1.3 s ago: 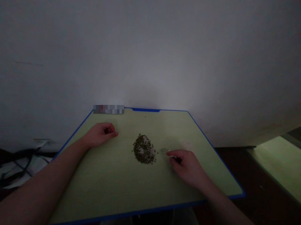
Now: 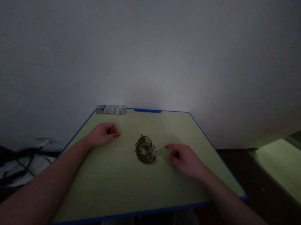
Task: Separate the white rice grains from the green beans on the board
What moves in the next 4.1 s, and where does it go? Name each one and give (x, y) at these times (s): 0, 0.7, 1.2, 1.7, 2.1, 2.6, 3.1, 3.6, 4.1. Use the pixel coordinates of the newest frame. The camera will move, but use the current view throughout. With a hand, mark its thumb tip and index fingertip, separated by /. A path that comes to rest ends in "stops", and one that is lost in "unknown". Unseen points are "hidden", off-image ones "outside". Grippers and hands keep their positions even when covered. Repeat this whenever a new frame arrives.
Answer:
clear plastic scraper: (166, 155) (171, 154) (178, 152) (170, 152) (166, 152) (175, 146) (169, 148) (182, 132) (180, 148)
right hand: (172, 156)/(164, 148) (176, 151)/(170, 145) (182, 149)/(176, 142) (173, 152)/(167, 145) (171, 150)/(165, 143) (177, 145)/(173, 138) (174, 146)/(169, 141) (185, 131)/(181, 126) (186, 147)/(179, 150)

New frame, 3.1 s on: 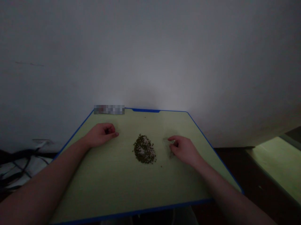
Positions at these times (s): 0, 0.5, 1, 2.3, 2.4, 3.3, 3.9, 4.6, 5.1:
clear plastic scraper: (168, 147) (180, 131) (178, 147) (161, 157) (161, 158) (158, 180) (161, 197) (165, 168) (169, 169)
right hand: (172, 145)/(168, 141) (184, 130)/(179, 125) (184, 146)/(177, 149) (171, 157)/(162, 155) (170, 157)/(161, 156) (167, 175)/(157, 175) (171, 191)/(161, 190) (171, 168)/(163, 165) (174, 165)/(167, 162)

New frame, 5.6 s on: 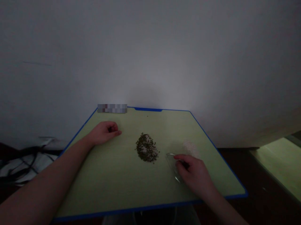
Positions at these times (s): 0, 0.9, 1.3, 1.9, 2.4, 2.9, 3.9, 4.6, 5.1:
clear plastic scraper: (174, 165) (164, 160) (171, 164) (169, 161) (186, 137) (180, 142) (166, 146) (165, 155) (164, 156)
right hand: (178, 162)/(171, 158) (169, 160)/(162, 156) (176, 161)/(169, 158) (173, 157)/(166, 154) (190, 135)/(186, 126) (188, 142)/(180, 143) (174, 146)/(166, 144) (175, 155)/(165, 154) (174, 158)/(164, 157)

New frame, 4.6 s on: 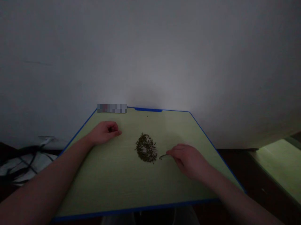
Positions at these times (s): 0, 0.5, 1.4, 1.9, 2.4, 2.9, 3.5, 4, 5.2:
clear plastic scraper: (165, 156) (164, 157) (166, 155) (161, 164) (161, 188) (163, 178) (159, 161) (153, 176) (157, 169)
right hand: (175, 156)/(165, 154) (174, 158)/(164, 157) (175, 157)/(166, 154) (170, 162)/(161, 161) (170, 182)/(160, 184) (173, 176)/(164, 173) (167, 159)/(158, 155) (162, 171)/(151, 172) (164, 181)/(156, 174)

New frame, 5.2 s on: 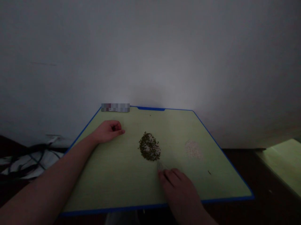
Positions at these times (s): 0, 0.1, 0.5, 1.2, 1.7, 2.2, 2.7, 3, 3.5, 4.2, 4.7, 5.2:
clear plastic scraper: (160, 167) (166, 166) (150, 168) (164, 170) (170, 165) (168, 166) (165, 164) (168, 165) (170, 158) (176, 147) (168, 154) (164, 164)
right hand: (167, 180)/(159, 173) (175, 178)/(164, 171) (155, 183)/(148, 174) (173, 181)/(163, 177) (177, 174)/(170, 170) (177, 174)/(168, 171) (173, 174)/(166, 170) (175, 173)/(168, 168) (176, 166)/(169, 160) (180, 153)/(173, 147) (175, 159)/(166, 155) (172, 171)/(164, 167)

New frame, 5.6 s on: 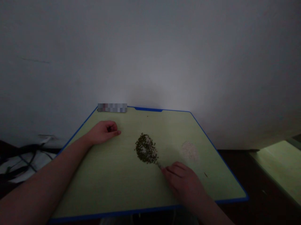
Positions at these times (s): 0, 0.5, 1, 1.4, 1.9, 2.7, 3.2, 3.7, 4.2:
clear plastic scraper: (161, 167) (167, 158) (160, 165) (159, 165) (162, 162) (162, 159) (166, 162) (165, 168) (169, 162)
right hand: (168, 175)/(160, 171) (173, 164)/(166, 160) (169, 170)/(161, 167) (170, 172)/(160, 170) (168, 169)/(162, 166) (169, 167)/(163, 164) (175, 170)/(166, 166) (174, 173)/(165, 171) (177, 170)/(169, 167)

